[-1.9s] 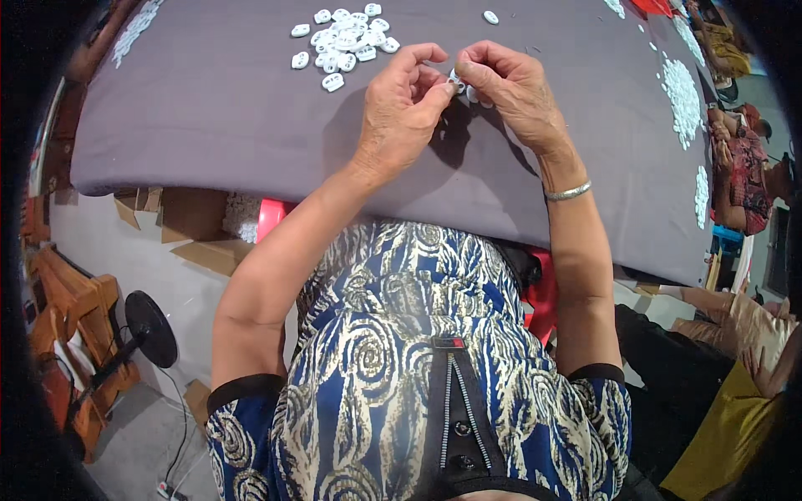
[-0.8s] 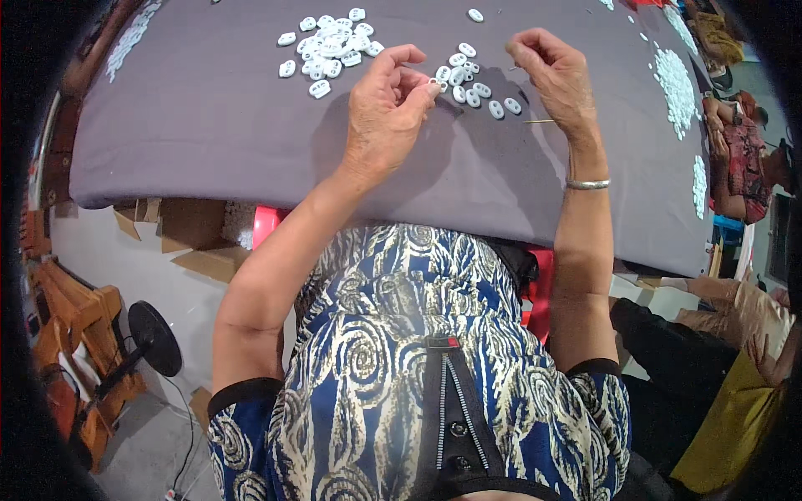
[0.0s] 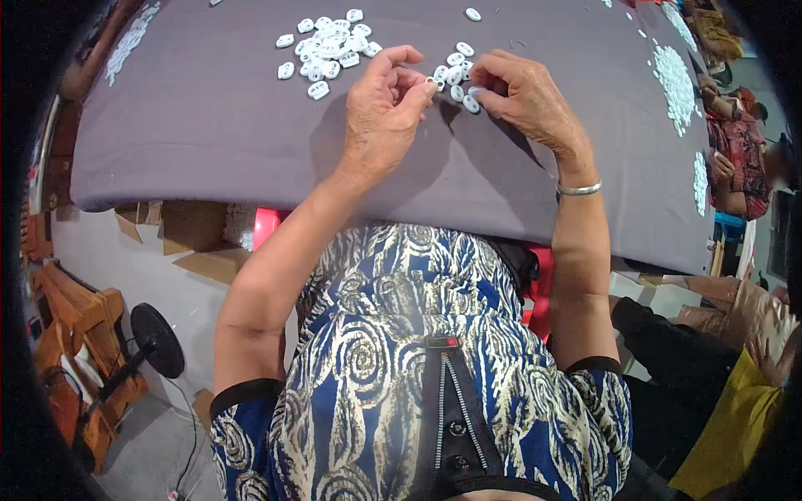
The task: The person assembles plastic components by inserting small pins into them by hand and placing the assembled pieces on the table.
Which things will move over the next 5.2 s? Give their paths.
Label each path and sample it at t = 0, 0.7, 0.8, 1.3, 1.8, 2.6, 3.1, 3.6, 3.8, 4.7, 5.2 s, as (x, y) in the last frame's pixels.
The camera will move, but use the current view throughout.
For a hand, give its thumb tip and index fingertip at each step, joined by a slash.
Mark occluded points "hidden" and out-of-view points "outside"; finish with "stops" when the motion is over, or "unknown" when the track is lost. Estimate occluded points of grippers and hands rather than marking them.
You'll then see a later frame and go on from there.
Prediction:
white oval plastic shell: (476, 93) (491, 67) (487, 67) (470, 66) (451, 65) (448, 71) (444, 76) (448, 80) (450, 78) (439, 88) hidden
left hand: (433, 86)/(422, 60) (417, 91)/(410, 63) (414, 91)/(407, 63) (438, 91)/(430, 64) stops
right hand: (483, 91)/(483, 80) (494, 71)/(496, 63) (488, 73)/(489, 64) (500, 79)/(497, 68) (461, 62)/(455, 61) (460, 65)/(456, 65) (454, 75)/(452, 77) (447, 94)/(451, 77) (449, 92)/(453, 73) (435, 109)/(446, 84) (431, 108)/(451, 94)

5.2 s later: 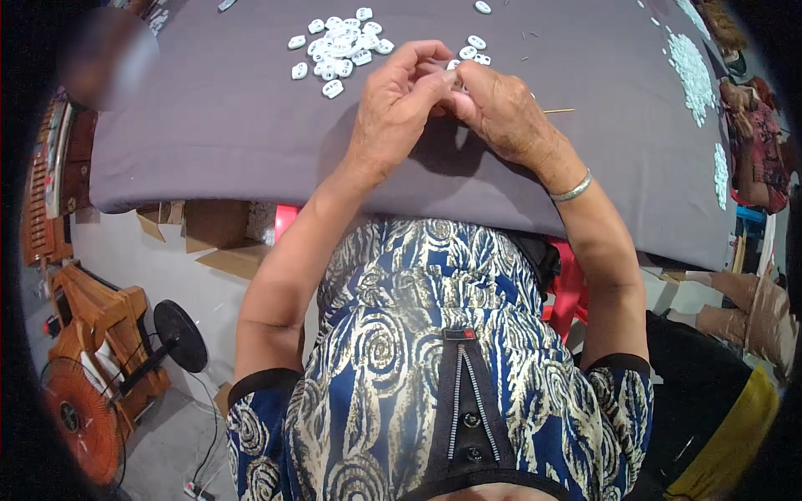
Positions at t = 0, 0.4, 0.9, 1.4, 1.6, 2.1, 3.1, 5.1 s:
left hand: (446, 77)/(453, 61) (427, 70)/(453, 81) (402, 59)/(437, 83) (416, 59)/(426, 65) (436, 70)/(430, 70) (350, 31)/(338, 25) (455, 79)/(454, 89) (455, 82)/(442, 51)
right hand: (442, 104)/(462, 89) (414, 130)/(420, 113) (415, 125)/(417, 107) (414, 103)/(429, 91) (421, 93)/(442, 83) (545, 66)/(548, 62) (515, 77)/(512, 71) (469, 78)/(469, 81)

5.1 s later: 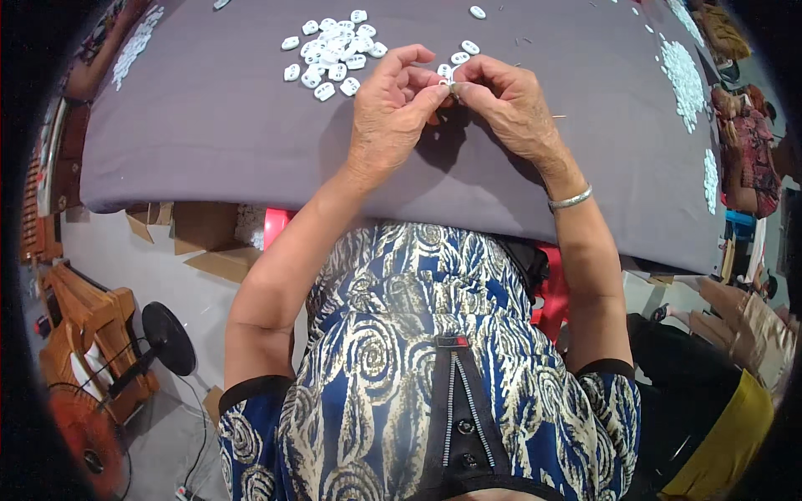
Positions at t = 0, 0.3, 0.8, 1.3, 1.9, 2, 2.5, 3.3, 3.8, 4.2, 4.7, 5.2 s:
white oval plastic shell: (521, 103) (521, 103) (521, 103) (521, 103) (521, 103) (521, 103) (521, 103) (521, 103) (521, 103) (521, 103) (521, 103) (498, 103)
small metal pin: hidden hidden hidden hidden (484, 85) (474, 85) (457, 83) (452, 87) (451, 89) hidden hidden hidden
right hand: (460, 84)/(460, 86) (451, 86)/(450, 88) (539, 59)/(539, 52) (523, 69)/(525, 65) (495, 77)/(487, 78) (486, 83)/(479, 84) (465, 75)/(458, 83) (460, 84)/(462, 86) (459, 82)/(465, 82) (513, 49)/(501, 54) (515, 98)/(518, 94) (508, 104)/(505, 94)

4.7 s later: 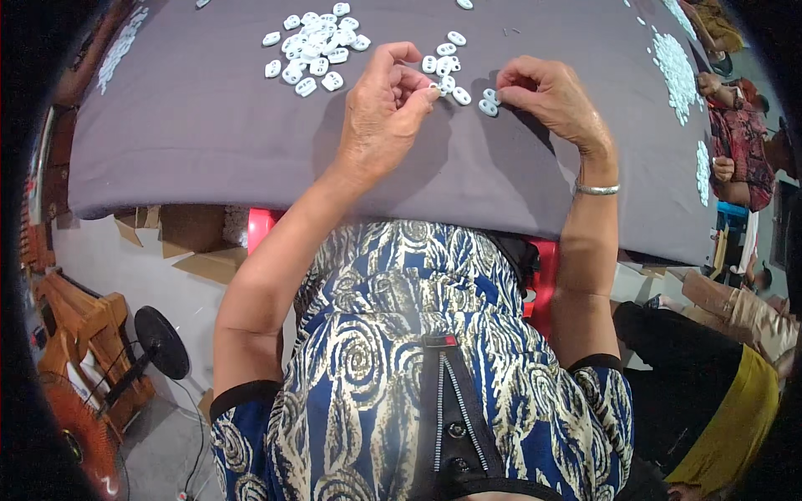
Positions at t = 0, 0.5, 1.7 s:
white oval plastic shell: (491, 95) (486, 94) (494, 76)
right hand: (505, 90)/(508, 85) (497, 95)/(494, 85) (505, 73)/(503, 64)

